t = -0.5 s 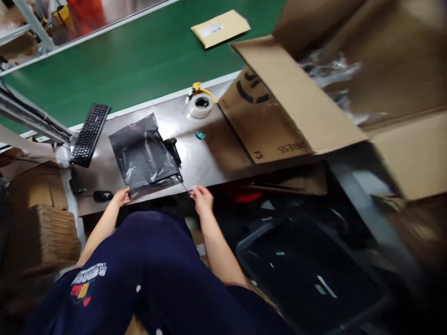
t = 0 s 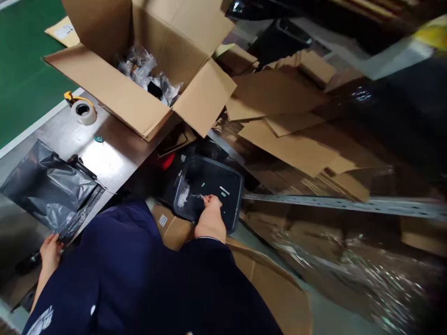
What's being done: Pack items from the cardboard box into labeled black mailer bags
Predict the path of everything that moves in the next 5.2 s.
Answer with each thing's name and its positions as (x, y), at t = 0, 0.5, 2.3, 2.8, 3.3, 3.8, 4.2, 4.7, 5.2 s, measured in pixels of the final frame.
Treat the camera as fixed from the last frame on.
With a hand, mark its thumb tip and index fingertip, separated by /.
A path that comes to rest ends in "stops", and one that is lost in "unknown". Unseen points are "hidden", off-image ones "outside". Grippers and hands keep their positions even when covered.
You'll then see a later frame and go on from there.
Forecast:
black mailer bag: (52, 188) (57, 194) (68, 199) (62, 195) (64, 195) (63, 196) (55, 200) stops
left hand: (58, 232)/(56, 231) (61, 238)/(54, 228) (37, 229)/(45, 232) (37, 218)/(45, 219) (37, 221)/(44, 219) (57, 197)/(48, 191) outside unknown

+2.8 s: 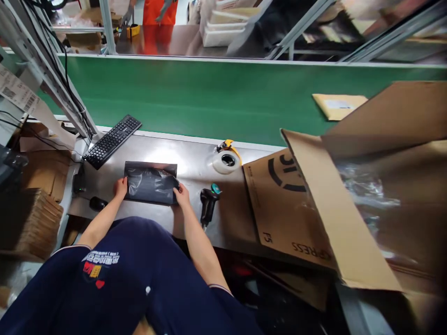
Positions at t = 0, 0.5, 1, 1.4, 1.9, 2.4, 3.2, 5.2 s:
black mailer bag: (151, 183) (151, 184) (149, 183) (143, 180) (143, 180) (143, 180) (143, 180) outside
white shipping label: hidden hidden hidden (19, 99) (14, 98) (27, 86) (139, 177) outside
left hand: (126, 178)/(128, 184) (123, 180)/(125, 182) (148, 182)/(146, 171) (81, 132)/(72, 120) outside (24, 93)/(29, 92) (128, 176)/(126, 182) (172, 209)/(177, 199)
right hand: (174, 185)/(174, 188) (174, 177)/(177, 185) (153, 182)/(157, 172) (165, 192)/(176, 178) unknown

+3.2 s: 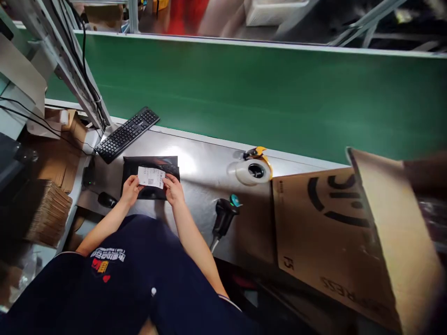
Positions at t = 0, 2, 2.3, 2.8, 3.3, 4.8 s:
black mailer bag: (151, 175) outside hidden hidden hidden hidden
white shipping label: (152, 177) outside hidden hidden hidden hidden
clear plastic bag with dark item: hidden hidden hidden hidden outside (151, 185)
left hand: (140, 176)/(137, 181) (183, 215)/(190, 205) (180, 219)/(188, 216) unknown
right hand: (162, 178)/(167, 175) outside outside outside outside (165, 198)/(176, 178)

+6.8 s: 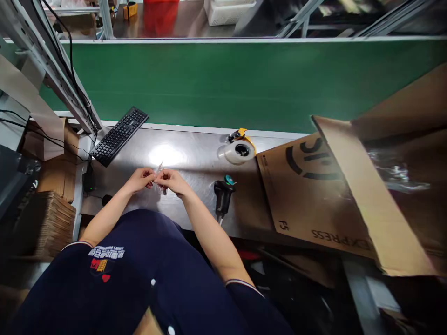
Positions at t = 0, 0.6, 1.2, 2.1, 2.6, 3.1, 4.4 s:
clear plastic bag with dark item: (158, 179) (157, 190) (159, 189) (154, 174) (146, 170) stops
small white barcode slip: hidden hidden hidden (196, 168) (182, 169) (183, 185) (175, 163)
left hand: (162, 176)/(154, 178) (157, 188)/(150, 192) (147, 188)/(146, 191) (157, 175)/(160, 157) (187, 170)/(182, 165) (184, 188)/(176, 175) (167, 158)/(168, 168)
right hand: (150, 182)/(158, 181) (154, 188)/(154, 190) (167, 191)/(160, 188) (197, 171)/(197, 174) (185, 167)/(188, 169) (196, 185)/(195, 186) (172, 160)/(179, 159)

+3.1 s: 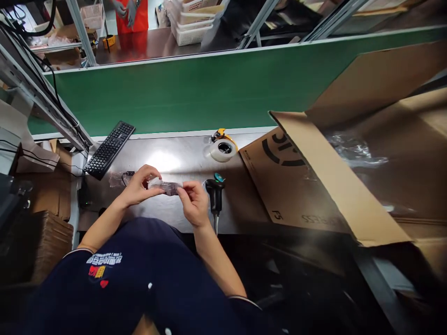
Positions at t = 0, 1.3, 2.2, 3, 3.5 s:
small white barcode slip: (166, 188) (158, 168) (127, 186) (155, 190) (145, 189)
left hand: (166, 190)/(159, 179) (150, 164)/(154, 174) (123, 188)/(117, 193) (150, 193)/(146, 188) (151, 190)/(146, 180)
right hand: (177, 186)/(178, 187) (154, 166)/(161, 164) (155, 196)/(156, 197) (163, 189)/(173, 181) (167, 184)/(173, 179)

